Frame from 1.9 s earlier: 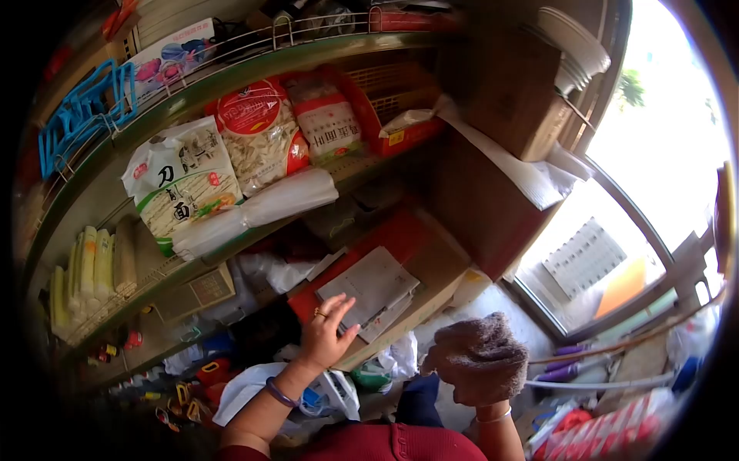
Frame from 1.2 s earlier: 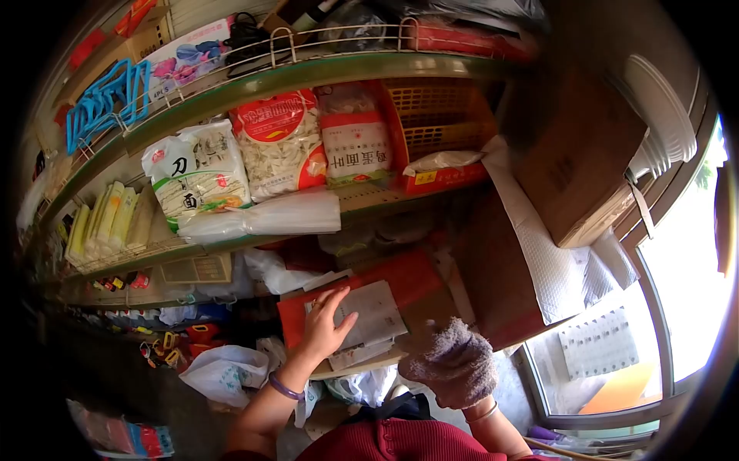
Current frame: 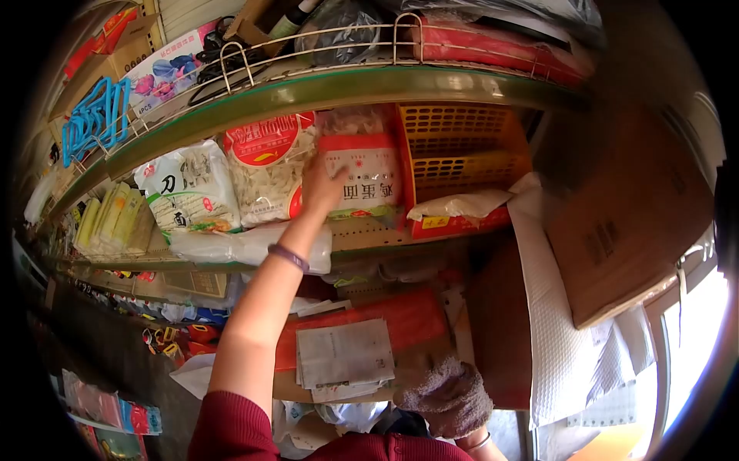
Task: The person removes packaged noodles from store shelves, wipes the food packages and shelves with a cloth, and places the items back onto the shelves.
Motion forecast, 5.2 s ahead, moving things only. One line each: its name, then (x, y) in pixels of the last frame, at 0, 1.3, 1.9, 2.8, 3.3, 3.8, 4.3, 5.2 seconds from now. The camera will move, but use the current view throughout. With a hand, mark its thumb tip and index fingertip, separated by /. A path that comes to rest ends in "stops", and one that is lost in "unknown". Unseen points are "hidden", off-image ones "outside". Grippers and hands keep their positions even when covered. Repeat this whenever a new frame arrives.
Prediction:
grey fluffy cloth: (448, 398) (444, 393) (433, 386) (449, 386) (485, 388) (426, 435) (434, 395) (372, 401)
red and white noodle bag with clear window: (358, 164) (360, 179) (356, 197) (369, 181) (368, 388) (346, 378) (363, 383) (337, 431)
left hand: (346, 168)/(327, 150) (316, 212)/(315, 209) (283, 220)/(262, 186) (258, 143)/(257, 131) (260, 317)/(267, 305) (284, 356)/(284, 351) (328, 385)/(314, 365) (338, 404)/(351, 382)
right hand: (429, 410)/(433, 385) (425, 410)/(436, 377) (411, 395)/(425, 367) (444, 379)/(459, 344) (437, 409)/(466, 371) (376, 424)/(394, 397) (408, 398)/(419, 375) (346, 421)/(351, 393)

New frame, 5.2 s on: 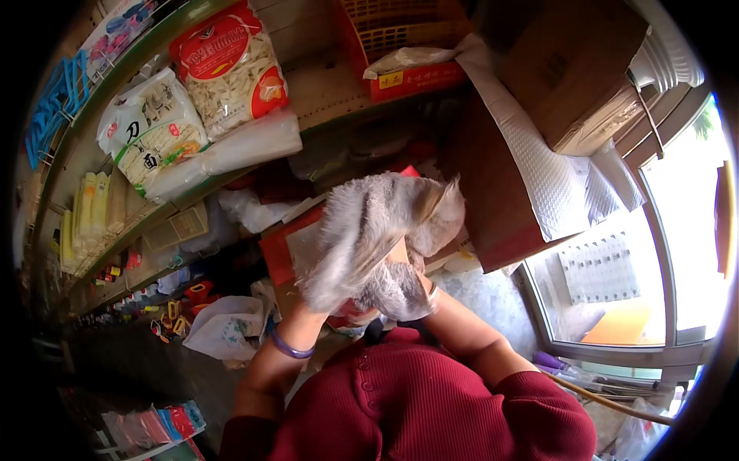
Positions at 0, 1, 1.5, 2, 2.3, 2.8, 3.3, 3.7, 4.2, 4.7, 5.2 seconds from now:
grey fluffy cloth: (375, 236) (427, 229) (328, 226) (371, 180) (382, 152) (420, 165) (339, 236) (406, 224) (324, 236) (353, 252) (341, 202)
red and white noodle bag with clear window: (352, 309) (315, 260) (324, 263) (333, 265) (329, 243) (303, 247) (273, 284) (271, 250) (250, 155) (219, 128) (205, 121)
left hand: (341, 251)/(348, 226) (254, 224)/(290, 206) (263, 218)/(300, 200) (280, 206)/(316, 185) (268, 208)/(319, 194) (190, 209)/(244, 194) (224, 215)/(255, 215) (180, 194)/(234, 171) (140, 152)/(193, 101) (95, 140)/(135, 73) (50, 160)/(90, 84)
right hand: (355, 268)/(351, 234) (352, 236)/(358, 222) (297, 251)/(298, 235) (318, 219)/(315, 205) (334, 175)/(328, 161) (386, 167)/(386, 144) (332, 222)/(323, 195) (353, 224)/(344, 198) (325, 267)/(305, 219) (313, 272)/(297, 219) (297, 228)/(288, 174)

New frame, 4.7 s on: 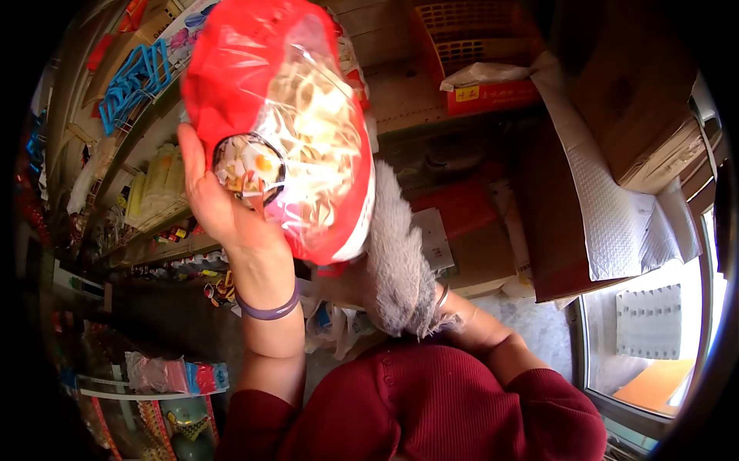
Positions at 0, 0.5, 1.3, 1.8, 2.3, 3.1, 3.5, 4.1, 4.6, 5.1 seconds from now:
grey fluffy cloth: (398, 256) (395, 209) (476, 136) (475, 149) (402, 281) (260, 278) (247, 247) (348, 225) (295, 245) (352, 236)
red and white noodle bag with clear window: (289, 133) (276, 127) (343, 204) (347, 193) (282, 197) (200, 293) (241, 351) (204, 289) (193, 288) (212, 289)
left hand: (179, 130)/(214, 83) (137, 140)/(174, 89) (224, 182)/(246, 146) (277, 185)/(269, 161) (184, 149)/(201, 143) (189, 221)/(205, 221) (195, 223)/(208, 225) (138, 249)/(158, 251) (127, 232)/(126, 216) (104, 226)/(102, 233)
right hand: (360, 266)/(354, 217) (352, 225)/(350, 177) (438, 107)/(445, 80) (435, 137)/(441, 102) (378, 283)/(372, 254) (270, 313)/(244, 287) (249, 302)/(221, 259) (312, 261)/(283, 221) (279, 279)/(243, 238) (316, 241)/(313, 193)

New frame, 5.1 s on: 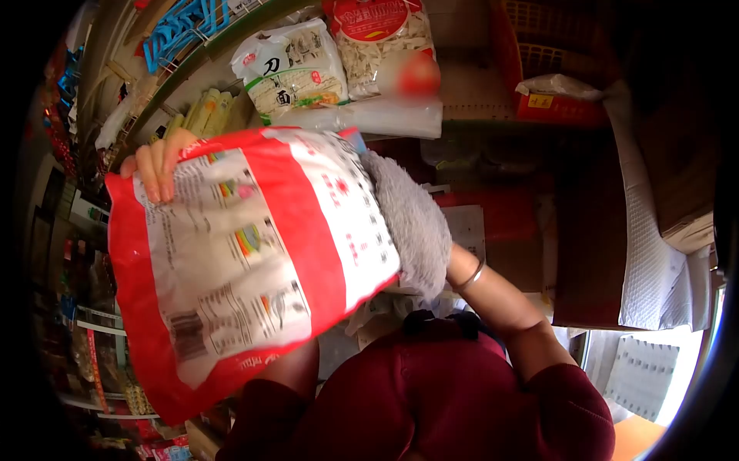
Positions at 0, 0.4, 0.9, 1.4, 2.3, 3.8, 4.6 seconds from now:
grey fluffy cloth: (410, 225) (416, 277) (409, 257) (448, 160) (490, 210) (474, 50) (486, 73)
red and white noodle bag with clear window: (248, 259) (251, 232) (310, 146) (332, 180) (408, 245) (411, 226) (411, 228)
left hand: (130, 173)/(125, 182) (161, 175)/(165, 162) (182, 133)/(199, 120) (245, 140)/(254, 130) (390, 233)/(386, 228) stops
right hand: (371, 223)/(377, 170) (385, 276)/(384, 240) (374, 264)/(370, 226) (405, 151)/(415, 124) (467, 193)/(475, 171) (455, 60)/(458, 62) (462, 78)/(466, 81)

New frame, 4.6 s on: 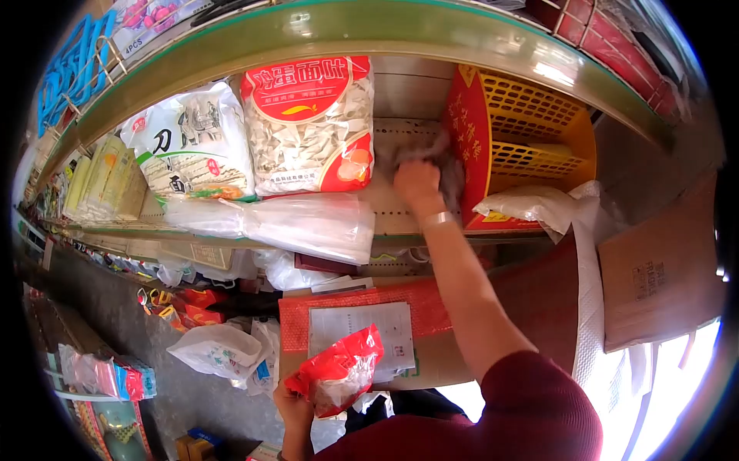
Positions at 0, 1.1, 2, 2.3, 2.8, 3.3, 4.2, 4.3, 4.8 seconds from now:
grey fluffy cloth: (433, 164) (413, 117) (428, 212) (464, 265) (520, 240) (528, 249) (417, 170) (413, 172) (404, 127)
left hand: (314, 381)/(306, 373) (312, 381)/(305, 371) (321, 369)/(310, 362) (321, 369)/(313, 358) (324, 368)/(315, 356) (322, 374)/(313, 363) (311, 396)/(289, 374) (310, 396)/(291, 377) (314, 397)/(295, 380)
right hand: (402, 169)/(406, 170) (398, 127)/(401, 129) (419, 235)/(419, 226) (456, 277)/(460, 258) (504, 249)/(515, 239) (524, 246)/(536, 240) (412, 200)/(422, 190) (400, 185)/(415, 173) (403, 149)/(412, 141)

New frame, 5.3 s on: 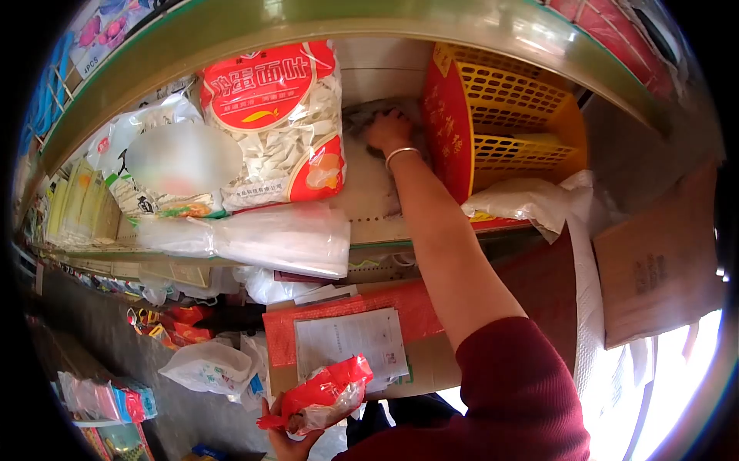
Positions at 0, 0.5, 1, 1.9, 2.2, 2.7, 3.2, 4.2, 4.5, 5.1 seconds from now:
grey fluffy cloth: (381, 121) (390, 226) (457, 132) (564, 122) (477, 113) (511, 151) (514, 103) (563, 147) (580, 290) outside
red and white noodle bag with clear window: (323, 398) (322, 397) (316, 392) (316, 369) (316, 370) (316, 370) (315, 376) (319, 386) (276, 399) (431, 134)
left hand: (313, 425)/(276, 404) (310, 421)/(294, 413) (305, 415)/(288, 406) (303, 392)/(287, 382) (302, 393)/(288, 383) (299, 394)/(282, 379) (302, 401)/(294, 395) (307, 406)/(291, 398) (252, 426)/(227, 402) (331, 68)/(306, 29)
right hand: (370, 126)/(385, 117) (392, 195)/(388, 182) (459, 66)/(445, 42) (562, 90)/(560, 79) (516, 142)/(508, 123) (534, 133)/(526, 118) (533, 64)/(532, 55) (603, 135)/(587, 109) (649, 225)/(613, 191) outside

